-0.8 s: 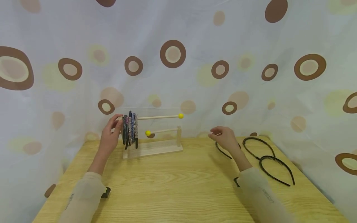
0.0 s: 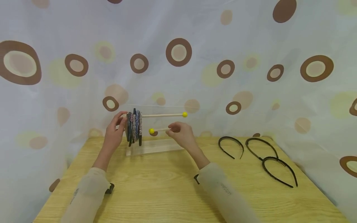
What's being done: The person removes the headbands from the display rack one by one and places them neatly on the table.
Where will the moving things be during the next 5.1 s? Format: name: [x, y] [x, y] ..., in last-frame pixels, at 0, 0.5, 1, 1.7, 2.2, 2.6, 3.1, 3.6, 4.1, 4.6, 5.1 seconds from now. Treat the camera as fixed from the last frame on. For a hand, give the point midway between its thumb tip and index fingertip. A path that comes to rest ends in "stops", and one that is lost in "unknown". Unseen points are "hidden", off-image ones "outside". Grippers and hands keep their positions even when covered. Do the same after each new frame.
black toothed headband with silver trim: [140, 128] [140, 128] [141, 127] [143, 122] [148, 113] [153, 102] [167, 93] [189, 102] [205, 123] [220, 148] [237, 161]
right hand: [171, 129] [148, 128] [144, 127] [150, 125] [156, 118] [164, 111] [178, 105] [202, 112] [220, 129] [237, 149] [254, 161]

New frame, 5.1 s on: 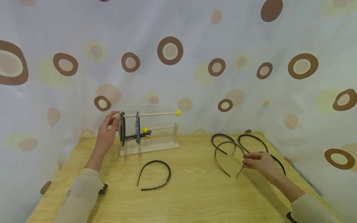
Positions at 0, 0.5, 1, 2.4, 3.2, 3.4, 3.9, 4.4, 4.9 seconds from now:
black toothed headband with silver trim: [229, 157] [233, 164] stops
black toothed headband with brownish trim: [155, 175] [155, 175] [155, 175] [155, 175] [155, 175] [155, 175] [155, 175] [160, 180] [162, 175]
right hand: [245, 156] [249, 162] [251, 164] [199, 147] [172, 160] [172, 165] [174, 170] [173, 166] [174, 158]

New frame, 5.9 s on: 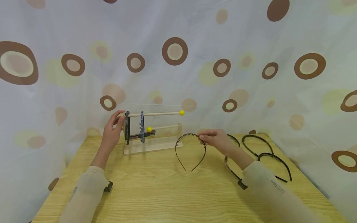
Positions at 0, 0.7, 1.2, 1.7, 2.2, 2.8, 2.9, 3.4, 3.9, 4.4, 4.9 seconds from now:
black toothed headband with brownish trim: [190, 151] [205, 143] [203, 141] [202, 141] [202, 142] stops
right hand: [202, 135] [215, 129] [212, 129] [211, 131] [210, 132] [208, 128] [206, 126] [189, 126] [155, 136] [148, 139] [151, 135]

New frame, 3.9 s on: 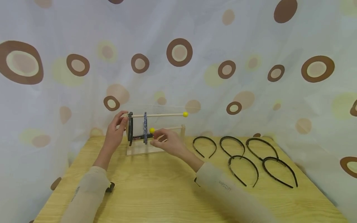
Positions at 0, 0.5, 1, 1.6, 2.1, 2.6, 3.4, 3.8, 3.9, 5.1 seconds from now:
black toothed headband with blue trim: [145, 128] [145, 128] [147, 127] [152, 125] [157, 125] [167, 130] [204, 148] [214, 154] [214, 157] [211, 167]
right hand: [158, 138] [151, 140] [153, 137] [160, 132] [172, 130] [188, 127] [217, 134] [222, 137] [222, 138] [217, 151]

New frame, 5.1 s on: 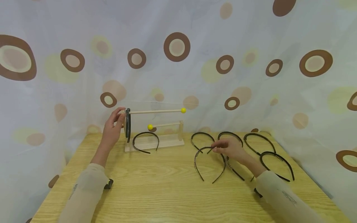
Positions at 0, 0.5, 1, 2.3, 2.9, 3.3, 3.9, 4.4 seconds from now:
right hand: [215, 147] [213, 150] [213, 152] [167, 131] [146, 144] [141, 148] stops

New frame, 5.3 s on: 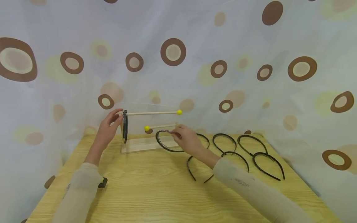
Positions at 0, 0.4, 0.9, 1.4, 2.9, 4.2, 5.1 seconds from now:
wooden display rack with yellow knobs: [151, 131] [151, 131] [138, 129] [128, 128] stops
black toothed headband with pink trim: [170, 141] [177, 138] [181, 131] [176, 133] [175, 143] stops
left hand: [129, 113] [129, 114] [114, 112] [104, 112] [103, 113] [102, 115] [102, 116]
right hand: [176, 134] [191, 131] [197, 127] [191, 128] [190, 139] [156, 124] [105, 119]

